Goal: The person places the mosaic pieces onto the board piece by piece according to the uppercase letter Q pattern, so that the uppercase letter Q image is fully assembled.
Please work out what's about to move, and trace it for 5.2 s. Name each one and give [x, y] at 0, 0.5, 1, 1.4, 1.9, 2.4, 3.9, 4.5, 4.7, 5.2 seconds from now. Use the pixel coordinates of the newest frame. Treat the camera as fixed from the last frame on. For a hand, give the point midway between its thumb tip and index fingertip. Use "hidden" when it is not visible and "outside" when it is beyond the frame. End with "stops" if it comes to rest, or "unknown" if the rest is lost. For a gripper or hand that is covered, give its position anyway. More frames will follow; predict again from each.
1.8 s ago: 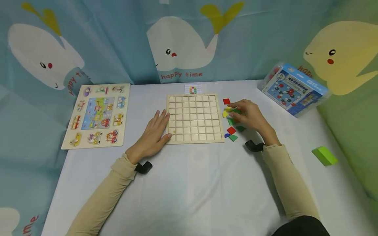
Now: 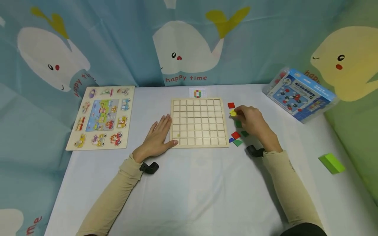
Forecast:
yellow quarter-circle tile: [233, 113] [225, 111] [202, 105] [194, 107] [191, 107] stops
right hand: [243, 115] [235, 109] [212, 104] [203, 106] [200, 106] [198, 108] [241, 101] [241, 106] stops

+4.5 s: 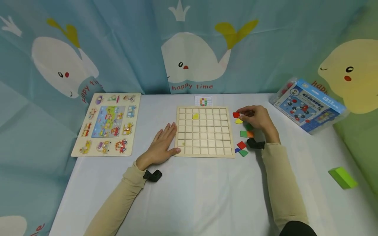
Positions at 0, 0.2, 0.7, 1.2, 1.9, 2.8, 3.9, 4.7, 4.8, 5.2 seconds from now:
red square tile: [236, 115] [236, 115] [236, 115] [237, 111] [217, 112] [205, 115] stops
right hand: [246, 114] [246, 114] [247, 115] [246, 111] [226, 112] [214, 115] [213, 117] [212, 116] [213, 115] [232, 112]

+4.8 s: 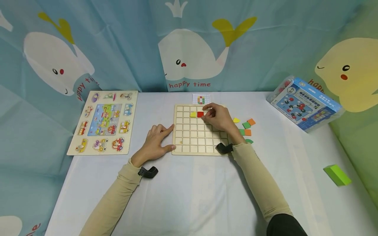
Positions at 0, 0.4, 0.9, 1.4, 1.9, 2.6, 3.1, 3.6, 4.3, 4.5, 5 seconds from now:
yellow quarter-circle tile: [236, 121] [236, 120] [236, 120] [237, 120] [238, 115] [238, 112] [237, 116] [237, 116] [236, 117] [235, 116] [221, 113]
right hand: [211, 113] [229, 111] [243, 121] [245, 122] [248, 117] [246, 112] [245, 117] [245, 116] [243, 118] [242, 116] [229, 114]

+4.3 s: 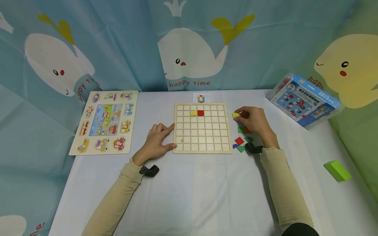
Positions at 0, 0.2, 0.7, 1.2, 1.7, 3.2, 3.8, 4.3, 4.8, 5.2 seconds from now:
yellow quarter-circle tile: [236, 115] [235, 114] [221, 112] [211, 111] [208, 112] stops
right hand: [243, 116] [242, 115] [229, 112] [219, 112] [216, 113] [217, 114] [239, 117] [253, 124] [250, 130] [250, 130]

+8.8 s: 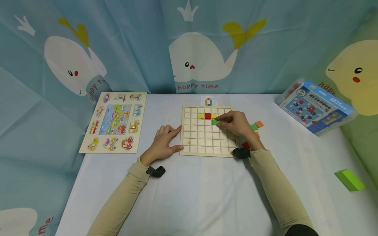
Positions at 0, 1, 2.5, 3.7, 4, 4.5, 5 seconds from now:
green square tile: [255, 127] [255, 127] [243, 120] [220, 124] [217, 127] stops
right hand: [225, 122] [262, 124] [250, 119] [229, 125] [226, 128] stops

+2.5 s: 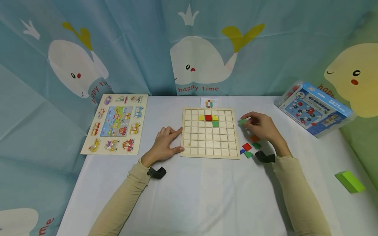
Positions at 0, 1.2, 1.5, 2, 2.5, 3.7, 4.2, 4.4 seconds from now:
green square tile: [243, 122] [220, 126] [218, 128] stops
right hand: [250, 121] [229, 127] [226, 129] [225, 131] [225, 132] [255, 123] [271, 124] [271, 125]

